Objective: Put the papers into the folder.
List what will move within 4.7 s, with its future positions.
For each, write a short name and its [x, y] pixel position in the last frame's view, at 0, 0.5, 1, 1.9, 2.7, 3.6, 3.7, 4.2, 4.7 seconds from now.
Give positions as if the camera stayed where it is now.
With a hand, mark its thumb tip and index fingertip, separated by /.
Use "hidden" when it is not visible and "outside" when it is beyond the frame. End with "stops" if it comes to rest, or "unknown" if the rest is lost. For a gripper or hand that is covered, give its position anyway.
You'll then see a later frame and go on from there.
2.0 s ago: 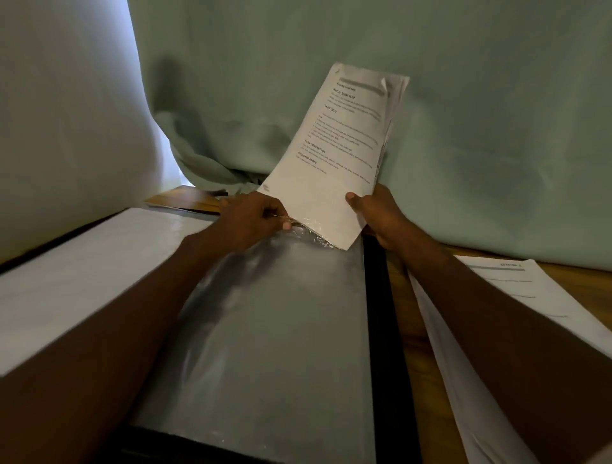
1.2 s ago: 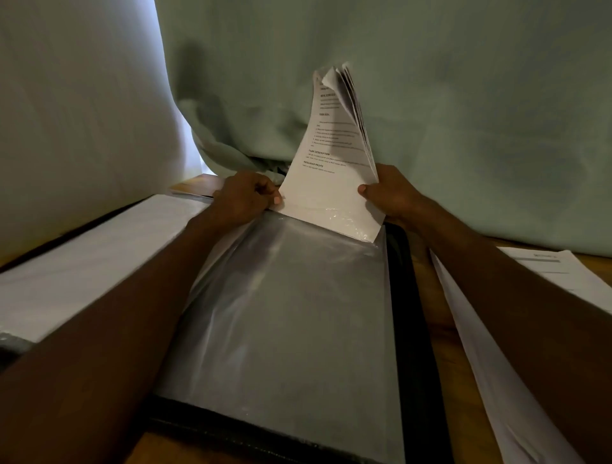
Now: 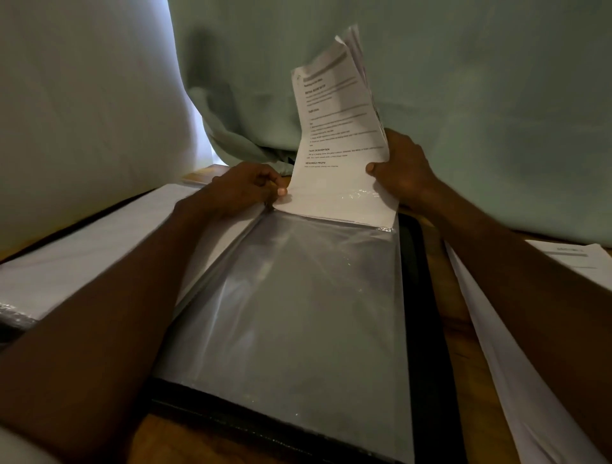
stapled stack of printed papers: [339, 144] [342, 153] [337, 174] [340, 180] [347, 196] [329, 222] [327, 226] [319, 242] [307, 270]
left hand: [286, 195]/[285, 189] [286, 194]/[284, 192] [303, 191]/[292, 193] [354, 212]/[354, 201] [339, 190]/[337, 193] [304, 194]/[296, 198] [305, 192]/[296, 196] [302, 186]/[295, 190] [302, 186]/[295, 190]
right hand: [370, 164]/[370, 137] [366, 183]/[368, 164] [371, 181]/[373, 180] [378, 199]/[377, 194] [376, 190]/[376, 187] [390, 192]/[393, 150] [391, 193]/[383, 156] [386, 190]/[369, 174] [370, 203]/[365, 199]

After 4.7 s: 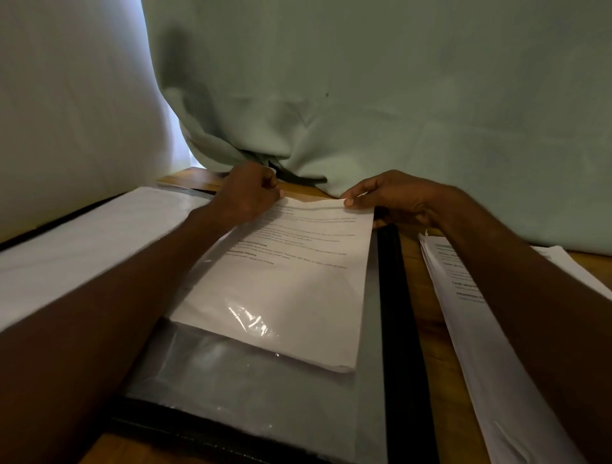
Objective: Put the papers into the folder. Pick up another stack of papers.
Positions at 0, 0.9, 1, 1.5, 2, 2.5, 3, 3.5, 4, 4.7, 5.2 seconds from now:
stapled stack of printed papers: [287, 275] [272, 301] [270, 305] [271, 307] [271, 289] [242, 260] [164, 231] [173, 242] [167, 242] [145, 232] [145, 232]
stapled stack of printed papers: [497, 344] [497, 344] [497, 344] [497, 344] [497, 344] [497, 344] [497, 344] [497, 344] [497, 344] [497, 344] [601, 364]
left hand: [282, 189]/[274, 193] [280, 191]/[271, 195] [282, 194]/[271, 194] [278, 205]/[265, 178] [255, 205]/[263, 205] [153, 143]/[174, 165] [29, 186]/[33, 166] [79, 239]/[81, 221] [74, 247]/[83, 224] [302, 232]/[300, 239] [471, 265]/[434, 246]
right hand: [349, 207]/[345, 203] [342, 212]/[342, 211] [348, 218]/[346, 208] [355, 217]/[350, 216] [350, 173]/[336, 160] [228, 173]/[250, 124] [146, 185]/[126, 166] [110, 255]/[136, 224] [102, 272]/[119, 243] [380, 241]/[362, 235] [582, 270]/[599, 276]

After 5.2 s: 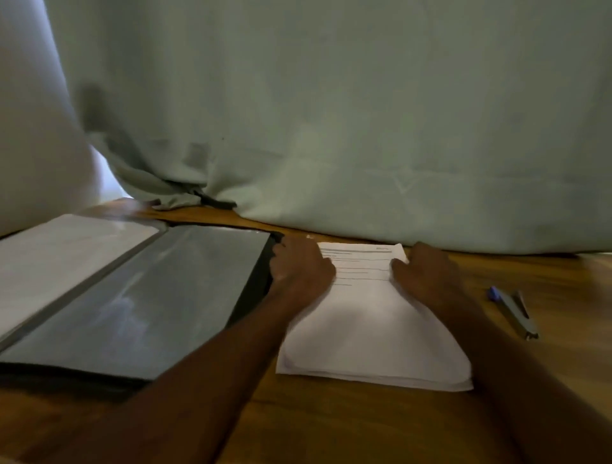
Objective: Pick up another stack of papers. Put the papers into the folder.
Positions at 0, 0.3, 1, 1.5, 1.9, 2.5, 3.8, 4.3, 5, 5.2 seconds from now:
stapled stack of printed papers: [368, 311] [350, 300] [389, 179] [390, 183] [380, 194] [319, 186] [248, 148] [243, 146] [226, 148] [229, 165]
left hand: [326, 261]/[305, 250] [316, 236]/[311, 237] [334, 214]/[333, 204] [338, 241]/[320, 225] [338, 251]/[323, 229] [246, 227]/[249, 210] [187, 226]/[189, 228] [211, 224]/[209, 221] [211, 208]/[209, 214] [199, 204]/[196, 212]
right hand: [396, 258]/[411, 261] [391, 255]/[412, 266] [420, 191]/[419, 182] [389, 228]/[398, 220] [389, 220]/[391, 218] [333, 236]/[336, 234] [245, 175]/[251, 169] [246, 172]/[254, 166] [246, 190]/[250, 183] [250, 197]/[253, 193]

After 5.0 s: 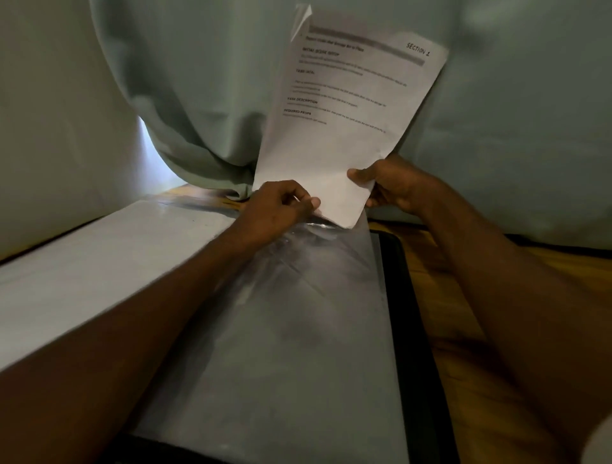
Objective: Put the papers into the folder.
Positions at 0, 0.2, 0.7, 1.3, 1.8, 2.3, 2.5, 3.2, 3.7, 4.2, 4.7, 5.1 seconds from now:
stapled stack of printed papers: [339, 120] [340, 141] [325, 173] [338, 175] [335, 156] [331, 167] [320, 180] [327, 201] [320, 197] [313, 224] [308, 256] [292, 291]
left hand: [320, 199]/[311, 206] [295, 192]/[288, 203] [257, 208]/[259, 214] [260, 207]/[261, 214] [256, 216]/[272, 211] [257, 209]/[267, 205] [263, 205]/[270, 205] [326, 237]/[330, 226] [295, 223]/[289, 222] [293, 214]/[291, 218] [294, 214]/[284, 216] [285, 214]/[282, 218]
right hand: [349, 175]/[349, 167] [355, 184]/[353, 180] [349, 186]/[349, 185] [361, 204]/[360, 199] [360, 188]/[361, 184] [358, 202]/[352, 198] [348, 207]/[342, 202] [358, 215]/[348, 204] [359, 194]/[356, 189] [359, 203]/[358, 179] [360, 201]/[352, 197] [350, 211]/[345, 221]

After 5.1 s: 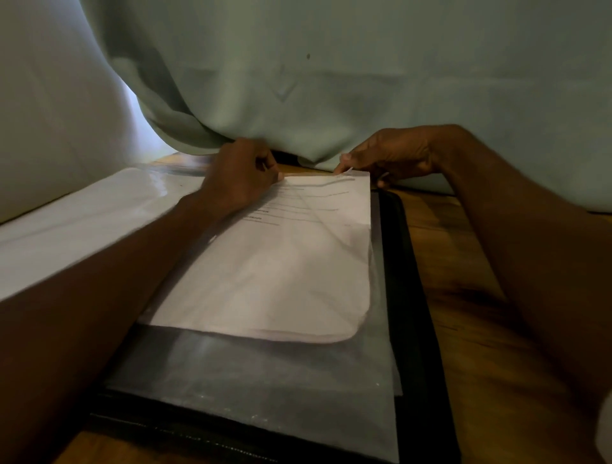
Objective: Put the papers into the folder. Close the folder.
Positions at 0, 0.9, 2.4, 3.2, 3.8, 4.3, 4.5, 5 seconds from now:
stapled stack of printed papers: [287, 254] [278, 269] [74, 236] [23, 184] hidden hidden hidden hidden
black folder with clear plastic sleeves: [201, 282] [201, 282] [243, 248] [250, 248] [314, 255] [172, 214] [157, 203] [158, 193]
left hand: [276, 174]/[273, 177] [275, 171]/[269, 173] outside outside [324, 365]/[301, 277] [48, 256]/[87, 226] [30, 234]/[69, 211] [7, 229]/[47, 209]
right hand: [344, 166]/[340, 179] [345, 182]/[345, 173] outside/[7, 268] outside/[225, 48] [415, 275]/[424, 275] [182, 231]/[213, 213] [156, 212]/[186, 211] [184, 194]/[176, 203]

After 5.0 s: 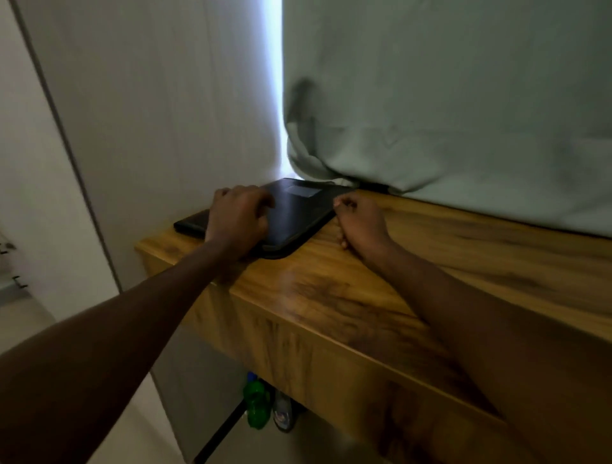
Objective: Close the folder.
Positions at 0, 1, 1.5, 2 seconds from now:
small blue and silver stapler: hidden outside [566, 266] [353, 238]
left hand: [259, 211]/[270, 205] [583, 270]/[578, 267] [355, 239]/[348, 231] [293, 215]/[289, 237]
right hand: [338, 204]/[332, 208] outside [553, 267]/[555, 271] [343, 235]/[355, 232]

